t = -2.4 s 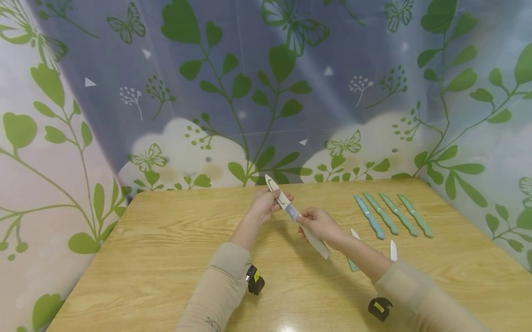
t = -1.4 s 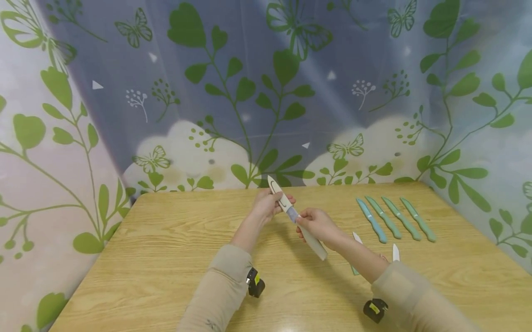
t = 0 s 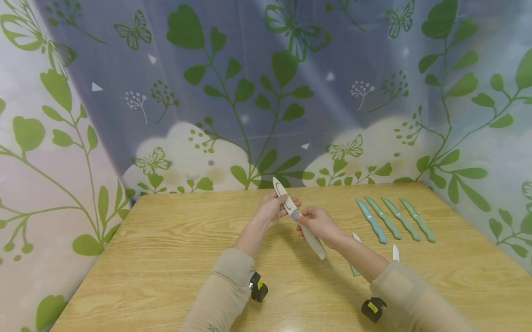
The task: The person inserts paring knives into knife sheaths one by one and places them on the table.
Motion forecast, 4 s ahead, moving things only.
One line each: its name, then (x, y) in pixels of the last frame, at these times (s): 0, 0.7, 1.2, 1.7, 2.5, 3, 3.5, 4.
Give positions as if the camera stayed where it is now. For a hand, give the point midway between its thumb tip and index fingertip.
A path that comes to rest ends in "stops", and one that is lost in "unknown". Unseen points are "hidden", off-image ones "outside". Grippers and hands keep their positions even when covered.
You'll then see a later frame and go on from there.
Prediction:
cream-handled paring knife: (305, 231) (307, 229) (308, 229) (310, 228) (334, 227) (354, 213) (360, 214) (359, 221)
cream knife sheath: (284, 196) (287, 196) (289, 195) (291, 196) (302, 199) (330, 188) (341, 193) (341, 200)
left hand: (288, 193) (291, 193) (293, 194) (295, 194) (305, 197) (321, 211) (344, 248) (346, 259)
right hand: (297, 215) (299, 214) (300, 212) (303, 211) (324, 223) (345, 212) (355, 212) (351, 218)

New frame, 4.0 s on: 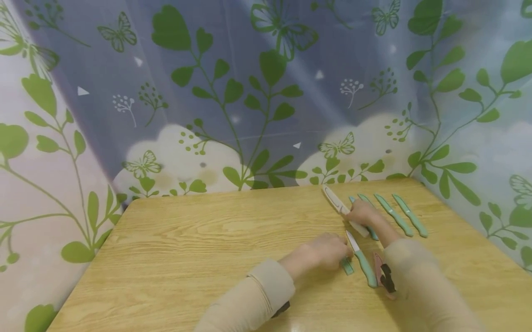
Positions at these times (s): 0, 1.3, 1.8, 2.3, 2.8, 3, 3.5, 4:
green-handled paring knife: (362, 257) (362, 257) (362, 257) (361, 258) (360, 259) (359, 259) (356, 257) (348, 242)
green knife sheath: (345, 263) (329, 255) (317, 249) (309, 244) (308, 238) (308, 234) (298, 222) (293, 209)
left hand: (339, 257) (319, 250) (307, 242) (302, 237) (303, 233) (303, 231) (299, 214) (292, 202)
right hand: (344, 216) (347, 219) (353, 231) (354, 243) (349, 247) (347, 248) (342, 246) (335, 230)

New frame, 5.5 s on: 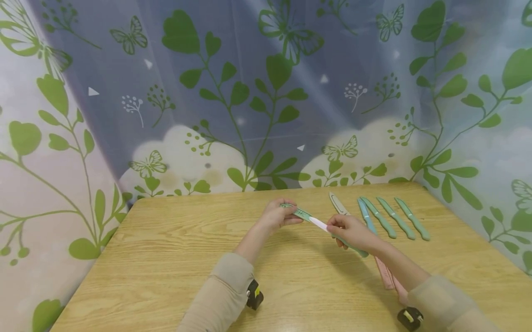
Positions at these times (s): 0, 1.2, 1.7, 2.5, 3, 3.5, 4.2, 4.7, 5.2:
green-handled paring knife: (339, 236) (335, 236) (333, 236) (331, 233) (329, 232) (327, 231) stops

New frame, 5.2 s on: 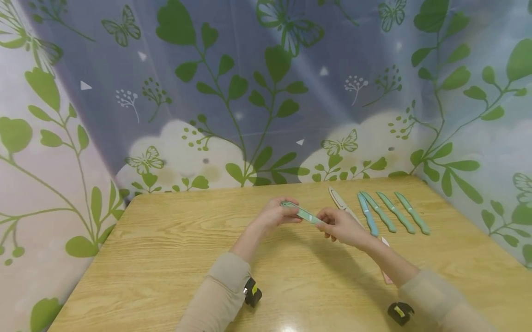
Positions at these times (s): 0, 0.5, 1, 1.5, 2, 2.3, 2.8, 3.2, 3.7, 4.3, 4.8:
green-handled paring knife: (323, 225) (323, 231) (330, 228) (335, 216) (333, 217) (333, 218) (336, 221) (329, 220) stops
green knife sheath: (298, 211) (295, 214) (302, 214) (312, 200) stops
pink-handled paring knife: (385, 242) (385, 242) (385, 242) (385, 242) (385, 242) (385, 242) (385, 242) (385, 242) (385, 242) (397, 269) (400, 269)
left hand: (297, 205) (295, 206) (290, 206) (288, 212) (292, 215) (294, 216) (301, 218) (313, 222) (339, 236) (367, 254) (373, 260)
right hand: (314, 222) (319, 232) (328, 230) (334, 218) (329, 220) (327, 221) (328, 219) (347, 219) (376, 238) (388, 256) (392, 257)

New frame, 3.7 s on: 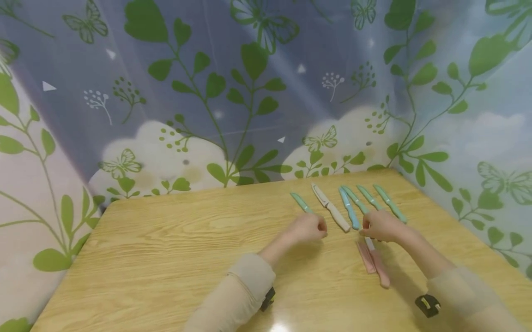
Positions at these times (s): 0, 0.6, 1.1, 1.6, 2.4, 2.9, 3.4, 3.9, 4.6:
pink-handled paring knife: (377, 261) (375, 259) (378, 258) (379, 259) (337, 227) (320, 230) (317, 230) stops
pink knife sheath: (367, 257) (367, 257) (366, 263) (351, 260) (300, 208) (283, 196) (278, 197) (279, 198) (282, 201)
left hand: (323, 230) (350, 246) (355, 252) (343, 250) (300, 197) (281, 187) (277, 188) (278, 189) (281, 192)
right hand: (357, 230) (369, 246) (373, 247) (372, 251) (330, 220) (314, 220) (310, 221) stops

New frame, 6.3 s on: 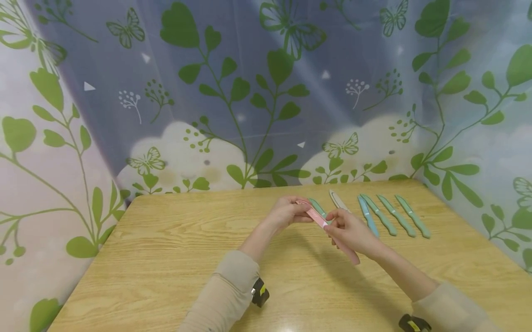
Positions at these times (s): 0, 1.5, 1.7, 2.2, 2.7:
pink-handled paring knife: (335, 236) (326, 236) (323, 231) (320, 220) (315, 231)
pink knife sheath: (311, 212) (298, 211) (299, 209) (309, 207) (302, 209)
left hand: (309, 204) (295, 201) (289, 198) (282, 201) (280, 213)
right hand: (322, 221) (315, 232) (316, 228) (313, 220) (305, 218)

